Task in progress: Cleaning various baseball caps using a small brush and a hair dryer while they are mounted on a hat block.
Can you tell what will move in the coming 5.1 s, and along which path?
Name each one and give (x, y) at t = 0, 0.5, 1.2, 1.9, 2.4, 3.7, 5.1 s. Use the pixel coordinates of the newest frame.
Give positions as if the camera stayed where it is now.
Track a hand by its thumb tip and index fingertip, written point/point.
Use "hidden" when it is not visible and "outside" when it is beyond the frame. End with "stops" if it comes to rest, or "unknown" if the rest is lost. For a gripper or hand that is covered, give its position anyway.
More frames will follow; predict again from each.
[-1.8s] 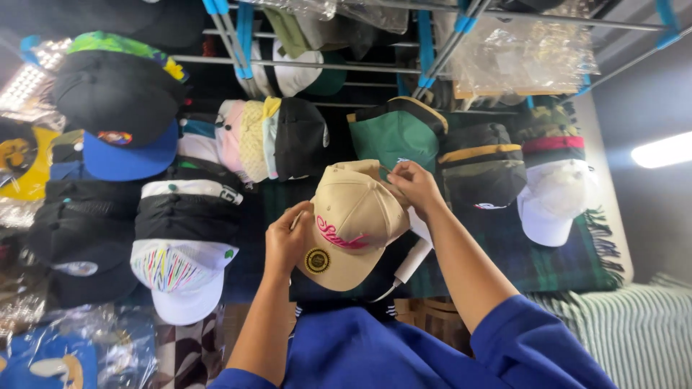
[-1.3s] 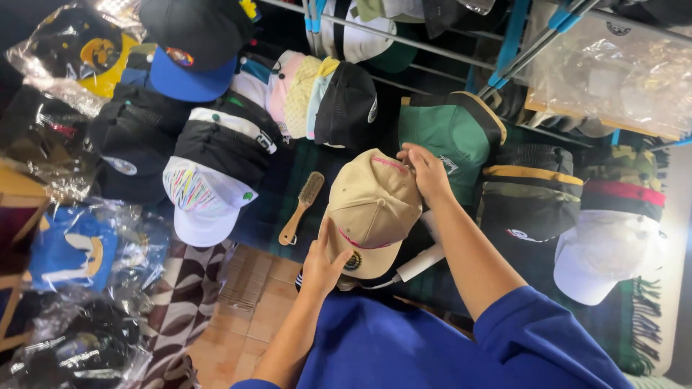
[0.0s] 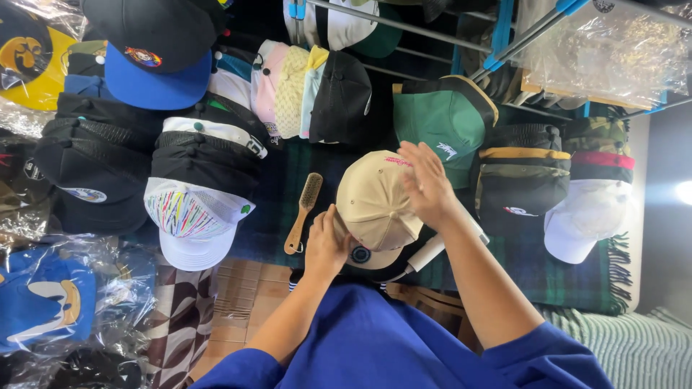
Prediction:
beige baseball cap with pink lettering: (377, 207) (366, 211) (368, 213) (374, 211) (363, 214) (378, 211) (385, 210)
small wooden brush: (304, 212) (305, 205) (306, 199) (318, 197) (343, 178) (346, 156) (341, 161)
left hand: (348, 237)/(331, 206) (309, 224)/(289, 206) (309, 217)/(311, 213) (325, 217)/(313, 204) (334, 203)/(329, 178) (335, 167)/(334, 156) (331, 169)/(340, 157)
right hand: (403, 176)/(399, 154) (374, 184)/(373, 159) (380, 190)/(390, 153) (409, 173)/(413, 145) (380, 187)/(385, 156) (386, 189)/(408, 153) (384, 220)/(422, 162)

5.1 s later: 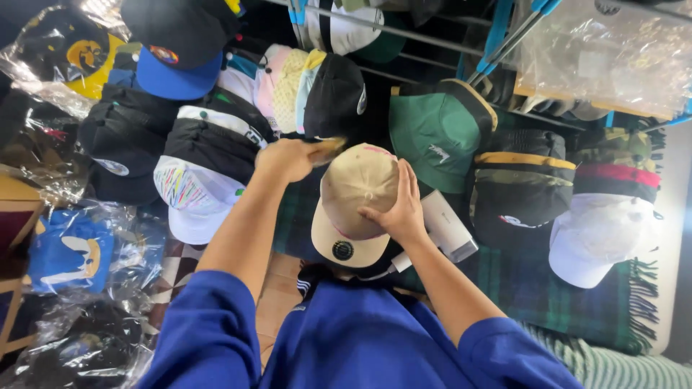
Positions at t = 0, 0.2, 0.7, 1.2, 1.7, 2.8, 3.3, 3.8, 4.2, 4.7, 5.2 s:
small wooden brush: (318, 152) (342, 145) (291, 166) (335, 196) (297, 189) (314, 217) (312, 193) (314, 218) (312, 198) (321, 248) (378, 305)
left hand: (306, 158)/(321, 150) (327, 172)/(334, 149) (286, 181)/(287, 169) (328, 220)/(334, 205) (294, 216)/(287, 195) (323, 247)/(312, 228) (326, 219)/(309, 200) (326, 242)/(311, 224) (322, 219)/(310, 201) (329, 270)/(324, 265) (364, 331)/(374, 308)
right hand: (358, 214)/(402, 161) (358, 215)/(402, 162) (364, 211)/(406, 163) (364, 212)/(405, 165) (361, 212)/(404, 164) (376, 208)/(403, 167) (384, 207)/(407, 171) (351, 186)/(351, 158) (352, 185)/(351, 159) (349, 181)/(350, 156) (394, 199)/(388, 178)

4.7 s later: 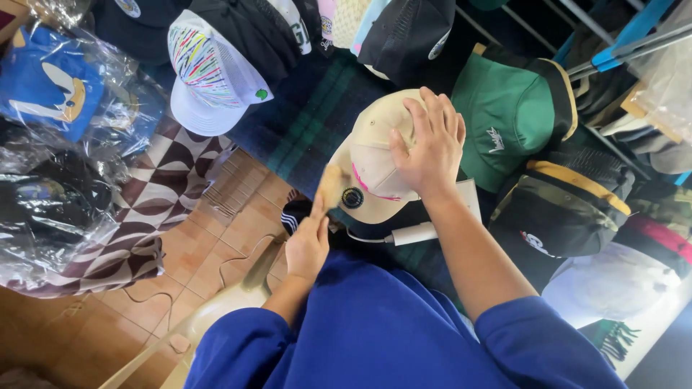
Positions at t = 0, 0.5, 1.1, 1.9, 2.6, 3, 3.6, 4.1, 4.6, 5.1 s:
beige baseball cap with pink lettering: (383, 155) (397, 154) (406, 148) (398, 152) (402, 166) (400, 166) (391, 164) (393, 166) (390, 164) (396, 167)
small wooden brush: (328, 192) (362, 271) (500, 203) (483, 188) (462, 125) (459, 112) (452, 168) (437, 189) (419, 203) (455, 180)
left hand: (328, 218)/(324, 210) (338, 289)/(358, 272) (459, 222)/(491, 191) (404, 130)/(427, 100) (397, 134)/(413, 92) (398, 135)/(409, 93) (418, 108)/(428, 95) (427, 113)/(444, 107) stops
right hand: (392, 131)/(406, 103) (433, 172)/(436, 146) (453, 200)/(451, 182) (444, 222)/(499, 204) (467, 158)/(474, 131) (462, 141)/(465, 118) (445, 191)/(454, 176) (420, 208)/(437, 200) (401, 213)/(422, 211) (431, 199)/(453, 191)

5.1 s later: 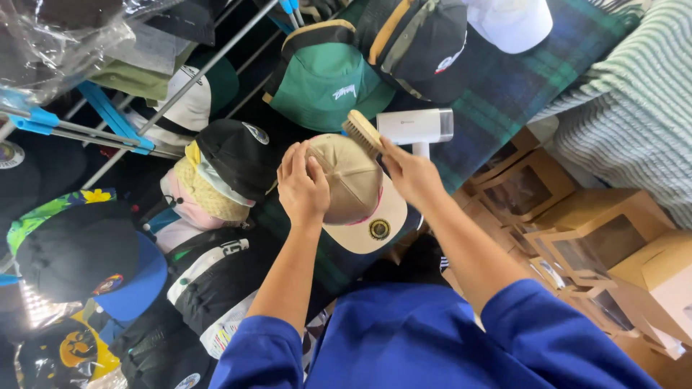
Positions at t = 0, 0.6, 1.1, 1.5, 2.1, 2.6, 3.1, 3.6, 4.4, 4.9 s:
small wooden brush: (370, 139) (376, 145) (386, 161) (360, 179) (373, 204) (386, 203) (394, 200) (393, 190) (407, 206) (399, 181)
right hand: (385, 162)/(380, 142) (388, 159)/(380, 143) (396, 179)/(392, 159) (378, 213)/(373, 194) (375, 231)/(379, 209) (380, 231)/(396, 200) (394, 239)/(400, 209) (395, 220)/(398, 195) (422, 239)/(416, 210) (407, 210)/(406, 185)

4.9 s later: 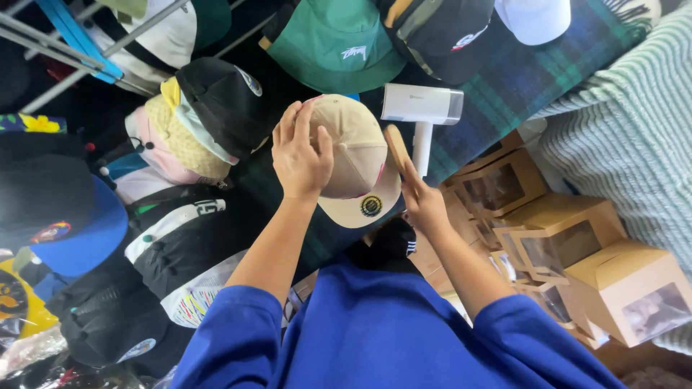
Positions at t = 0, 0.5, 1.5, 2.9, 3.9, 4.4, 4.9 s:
small wooden brush: (400, 157) (330, 218) (375, 102) (254, 203) (399, 140) (353, 89) (454, 182)
left hand: (319, 128)/(312, 104) (323, 127)/(311, 103) (307, 145)/(282, 124) (344, 205)/(327, 195) (346, 209)/(344, 215) (347, 209)/(343, 220) (340, 207)/(342, 216)
right hand: (404, 188)/(407, 161) (354, 231)/(343, 224) (403, 122)/(395, 99) (298, 165)/(287, 173) (421, 155)/(416, 148) (378, 108)/(373, 92) (478, 200)/(462, 187)

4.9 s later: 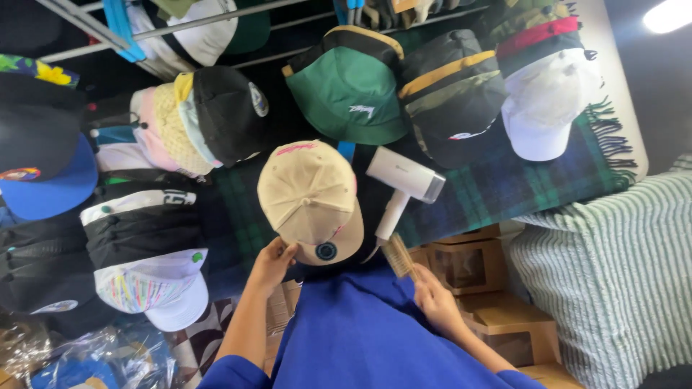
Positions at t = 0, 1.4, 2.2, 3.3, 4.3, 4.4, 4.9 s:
small wooden brush: (402, 263) (440, 211) stops
left hand: (295, 244)/(294, 253) (279, 166)/(272, 151) (270, 172)/(264, 160) (288, 184)/(269, 158) stops
right hand: (421, 285)/(414, 266) (302, 169)/(306, 141) (311, 162)/(310, 141) (308, 179)/(299, 156) stops

